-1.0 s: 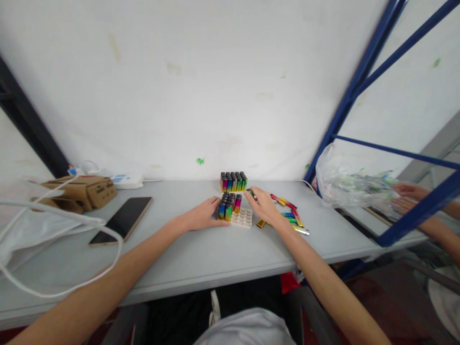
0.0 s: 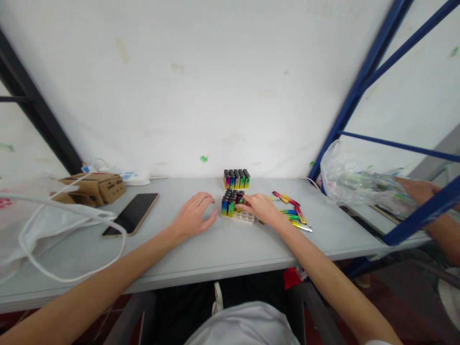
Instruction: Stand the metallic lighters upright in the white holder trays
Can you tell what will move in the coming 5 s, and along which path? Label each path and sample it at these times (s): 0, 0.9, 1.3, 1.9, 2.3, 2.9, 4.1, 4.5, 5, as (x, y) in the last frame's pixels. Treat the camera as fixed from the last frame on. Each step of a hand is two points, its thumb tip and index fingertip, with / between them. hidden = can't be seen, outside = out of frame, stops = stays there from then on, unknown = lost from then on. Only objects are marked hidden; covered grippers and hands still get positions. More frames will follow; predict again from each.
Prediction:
blue and gold metallic lighter: (278, 196) (278, 196) (262, 200) (261, 187) (260, 188) (259, 190) (247, 201) (240, 208) (237, 206)
left hand: (216, 210)/(217, 205) (160, 245)/(169, 244) (203, 214)/(211, 215) (211, 215)/(213, 203) (230, 223)/(230, 191) (231, 219)/(229, 202) (231, 223)/(227, 204) stops
right hand: (236, 205)/(244, 206) (273, 196)/(273, 200) (258, 201)/(258, 199) (255, 189)/(256, 184) unknown

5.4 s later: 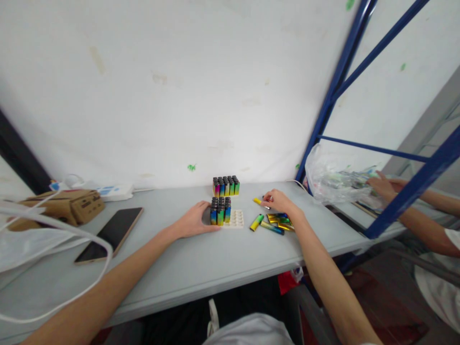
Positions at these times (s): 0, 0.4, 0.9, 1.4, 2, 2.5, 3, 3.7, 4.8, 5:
silver and gold metallic lighter: (262, 203) (256, 188) (250, 195) (245, 201) (241, 202) (229, 216) (227, 217) stops
red and gold metallic lighter: (269, 201) (269, 201) (269, 201) (269, 201) (269, 201) (269, 201) (269, 201) (259, 190) (250, 202) (250, 202)
right hand: (261, 204)/(264, 204) (256, 188)/(257, 190) (246, 189)/(250, 200) (238, 198)/(248, 208) (234, 201)/(240, 208) (227, 216)/(236, 219) (229, 216)/(239, 220) (257, 190)/(256, 192) (246, 194)/(252, 207) (246, 194)/(252, 207)

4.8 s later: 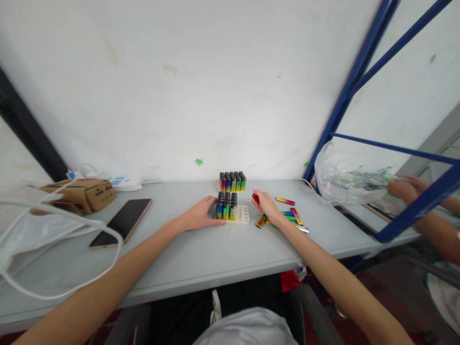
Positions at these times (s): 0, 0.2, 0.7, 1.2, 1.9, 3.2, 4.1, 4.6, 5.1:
red and gold metallic lighter: (256, 198) (257, 198) (246, 200) (240, 202) stops
red and gold metallic lighter: (296, 216) (296, 216) (296, 216) (296, 216) (296, 216) (285, 201) (288, 197) (263, 174) (262, 188)
right hand: (252, 190)/(258, 203) (253, 190)/(258, 203) (245, 193)/(245, 198) (238, 202)/(242, 201) (250, 199)/(246, 194) (285, 211)/(278, 203) (281, 197)/(281, 196) (256, 169)/(259, 180) (253, 180)/(257, 194)

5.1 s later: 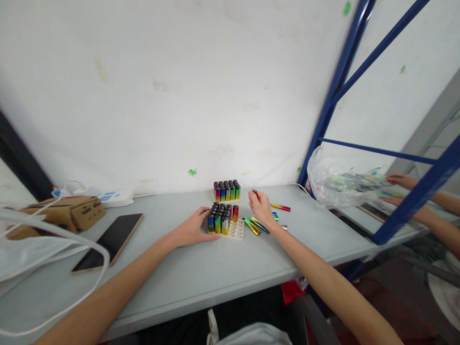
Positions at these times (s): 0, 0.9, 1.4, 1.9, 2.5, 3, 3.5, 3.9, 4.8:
red and gold metallic lighter: (256, 196) (246, 205) (236, 214) stops
blue and gold metallic lighter: hidden hidden hidden hidden (260, 201) (257, 198) (256, 196) (254, 201) (241, 211)
right hand: (247, 188)/(251, 202) (237, 206)/(244, 212) (230, 218)/(235, 219) (257, 201)/(257, 201) (257, 205)/(256, 205) (249, 191)/(253, 201) (249, 190)/(255, 203) (245, 196)/(253, 207) (239, 207)/(246, 215)

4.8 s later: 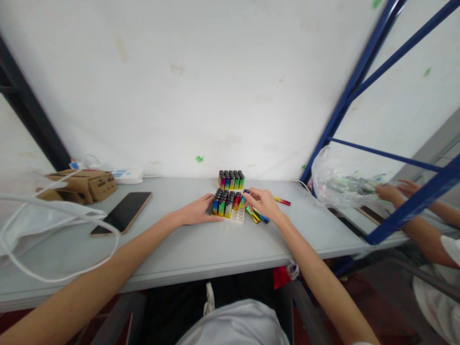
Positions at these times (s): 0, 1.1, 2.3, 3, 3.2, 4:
blue and gold metallic lighter: (244, 199) (236, 205) (236, 205) (236, 205) (236, 205) hidden
green and gold metallic lighter: hidden (268, 208) (256, 188) (256, 191) (256, 192) (240, 205)
right hand: (242, 195)/(248, 204) (264, 210)/(266, 211) (250, 183)/(255, 196) (249, 187)/(257, 197) (249, 189)/(255, 199) (235, 203)/(243, 211)

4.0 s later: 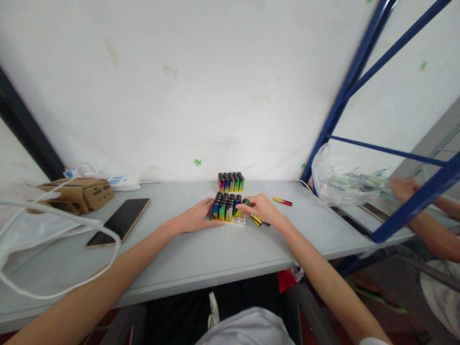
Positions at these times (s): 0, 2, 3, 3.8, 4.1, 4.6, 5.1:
silver and gold metallic lighter: hidden (257, 191) hidden (239, 213) (237, 215) stops
blue and gold metallic lighter: (263, 217) (263, 217) (263, 217) (263, 217) (263, 217) (263, 217) (260, 207)
right hand: (236, 206)/(245, 213) (250, 185)/(255, 196) unknown

